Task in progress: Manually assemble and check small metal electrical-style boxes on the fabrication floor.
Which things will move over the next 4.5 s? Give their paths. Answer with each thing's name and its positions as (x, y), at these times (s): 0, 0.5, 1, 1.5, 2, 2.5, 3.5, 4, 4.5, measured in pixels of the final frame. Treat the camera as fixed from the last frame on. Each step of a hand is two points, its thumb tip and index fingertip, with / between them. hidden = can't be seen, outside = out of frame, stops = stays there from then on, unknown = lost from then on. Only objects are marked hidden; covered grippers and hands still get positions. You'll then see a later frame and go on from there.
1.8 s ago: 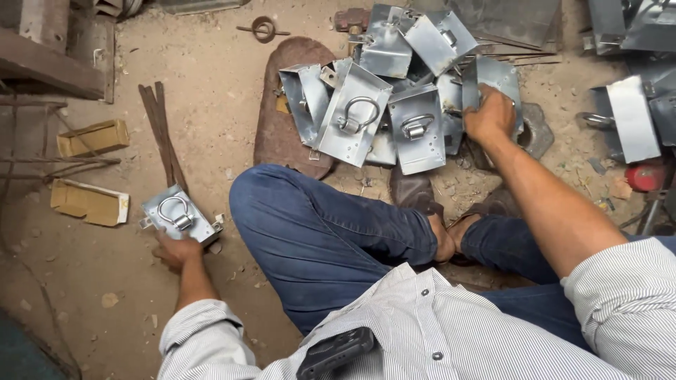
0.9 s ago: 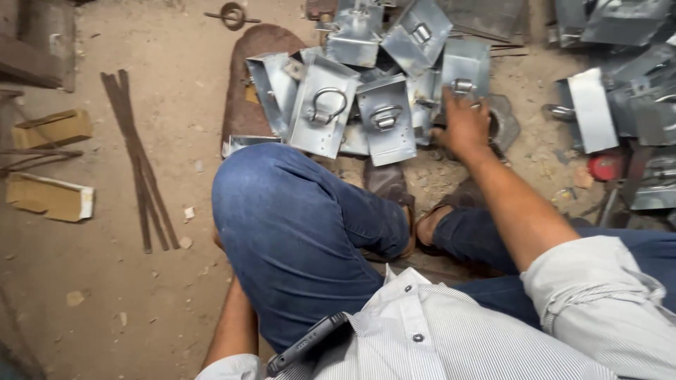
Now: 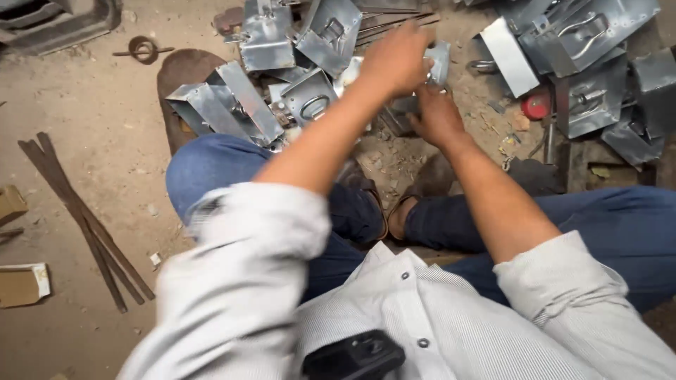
galvanized metal box with ring handle: (433, 69) (423, 58) (415, 67) (422, 71) (422, 70) (442, 67) (422, 105) (441, 78) (433, 88)
black-handled long-nose pliers: hidden (432, 112) (443, 125) (542, 54) (494, 98) (515, 92) (470, 142) (471, 134) (453, 145)
left hand: (430, 65)/(430, 42) (423, 103)/(419, 76) (429, 91)/(410, 86) (437, 121)/(420, 111) (437, 93)/(455, 79) (456, 57)/(439, 41) (427, 77)/(428, 73) (427, 86)/(428, 81) (438, 115)/(427, 106)
right hand: (412, 118)/(418, 93) (421, 110)/(427, 106) (458, 139)/(473, 137) (531, 83)/(516, 100) (482, 109)/(474, 118) (504, 101)/(492, 108) (463, 141)/(464, 152) (469, 128)/(470, 138) (448, 158)/(450, 163)

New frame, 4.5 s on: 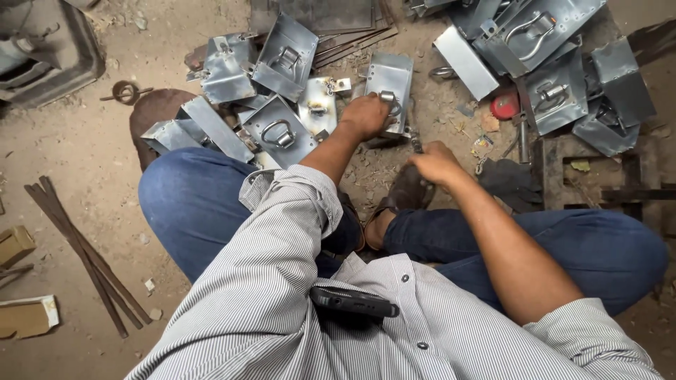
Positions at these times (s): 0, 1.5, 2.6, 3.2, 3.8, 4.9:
galvanized metal box with ring handle: (387, 94) (378, 113) (382, 101) (375, 104) (367, 108) (370, 116)
black-handled long-nose pliers: (416, 146) (443, 155) (454, 130) (419, 115) (394, 138) (399, 128)
left hand: (394, 120)/(385, 112) (377, 91)/(381, 58) (378, 86)/(373, 64) (370, 77)/(374, 72) (371, 78)/(365, 75) (375, 80)/(371, 77)
right hand: (409, 161)/(415, 164) (394, 139)/(395, 138) (456, 131)/(469, 136) (436, 136)/(428, 128) (400, 129)/(403, 138) (397, 143)/(410, 121)

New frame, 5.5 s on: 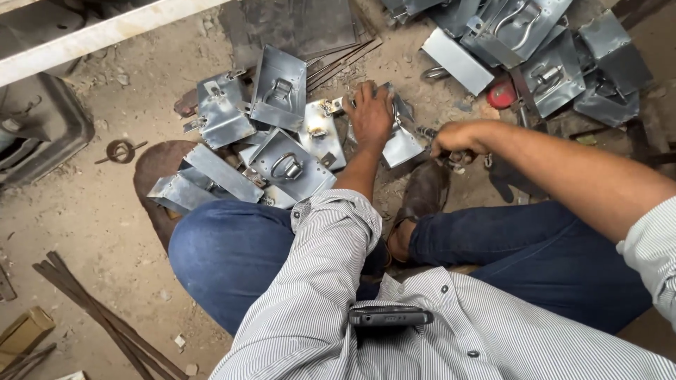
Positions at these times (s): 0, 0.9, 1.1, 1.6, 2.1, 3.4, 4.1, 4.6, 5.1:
left hand: (392, 95)/(384, 91) (392, 92)/(388, 89) (395, 92)/(388, 89) (394, 95)/(390, 90) (394, 95)/(388, 90) (398, 95)/(391, 92) (397, 96)/(391, 93) (410, 99)/(405, 97) (400, 92)/(392, 92)
right hand: (432, 152)/(438, 158) (430, 146)/(433, 159) (431, 139)/(433, 149) (427, 145)/(431, 153) (429, 157)/(424, 125) (423, 134)/(429, 149) (429, 154)/(424, 123) (431, 140)/(438, 154) (429, 157)/(425, 124)

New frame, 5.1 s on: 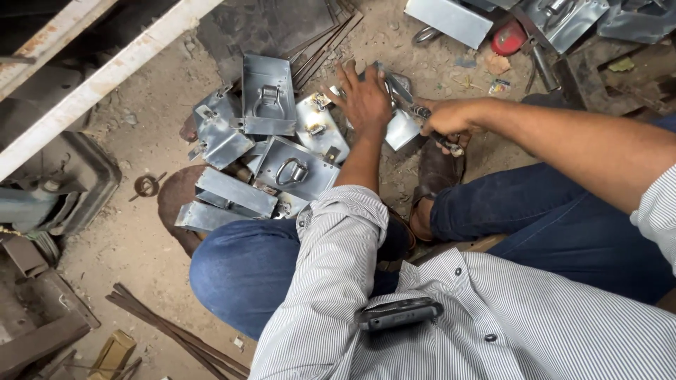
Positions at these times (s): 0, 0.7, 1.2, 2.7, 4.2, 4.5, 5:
black-handled long-nose pliers: (420, 112) (423, 105) (427, 107) (425, 106) (425, 109) (429, 115) (434, 121)
right hand: (426, 133)/(416, 97) (425, 127)/(432, 136) (432, 122)/(432, 108) (430, 120)/(427, 110) (424, 123)/(429, 126) (432, 129)/(422, 99) (441, 142)/(426, 105)

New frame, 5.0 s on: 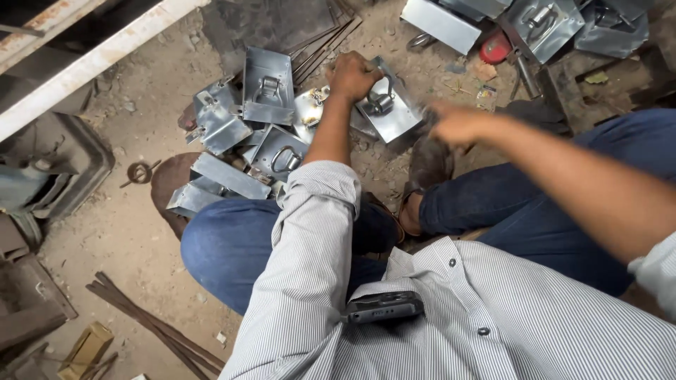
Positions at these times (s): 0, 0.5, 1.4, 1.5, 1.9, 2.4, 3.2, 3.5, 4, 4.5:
galvanized metal box with ring handle: (384, 101) (388, 100) (390, 100) (388, 100) (381, 101) (376, 103) (361, 104) stops
black-handled long-nose pliers: (428, 118) (372, 170) (374, 189) (376, 185) (378, 174) (384, 173) (403, 132) (398, 130) (396, 115) (401, 114)
left hand: (383, 71)/(376, 73) (382, 72)/(376, 70) (389, 88)/(379, 86) (385, 85)/(375, 81) (336, 56)/(336, 51) (358, 84)/(349, 72) (367, 84)/(360, 74) (363, 80)/(360, 80) stops
right hand: (434, 138)/(420, 103) (383, 186)/(377, 162) (389, 203)/(373, 187) (392, 197)/(375, 178) (406, 181)/(391, 169) (410, 180)/(391, 164) (417, 135)/(409, 136) (406, 127)/(406, 136) (404, 117)/(409, 121) (412, 122)/(419, 127)

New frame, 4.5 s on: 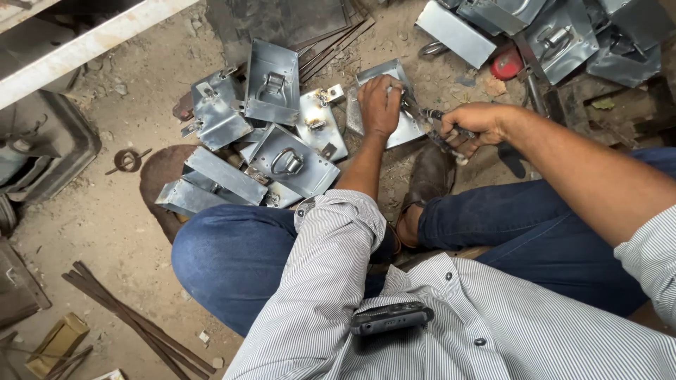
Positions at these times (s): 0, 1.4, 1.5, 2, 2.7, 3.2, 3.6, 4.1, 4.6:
galvanized metal box with ring handle: (391, 103) (403, 112) stops
black-handled long-nose pliers: (431, 122) (442, 142) (443, 144) (430, 126) (431, 126) (426, 120) stops
left hand: (398, 85)/(397, 88) (389, 80)/(391, 80) (389, 83)/(388, 78) (389, 82)/(388, 76) (396, 84)/(395, 77) stops
right hand: (441, 132)/(448, 138) (440, 153)/(441, 152) (437, 159)/(436, 147) (438, 144)/(434, 152) (436, 138)/(430, 143) (438, 132)/(434, 138) (433, 138)/(432, 141) (442, 138)/(439, 131) (433, 140)/(433, 109)

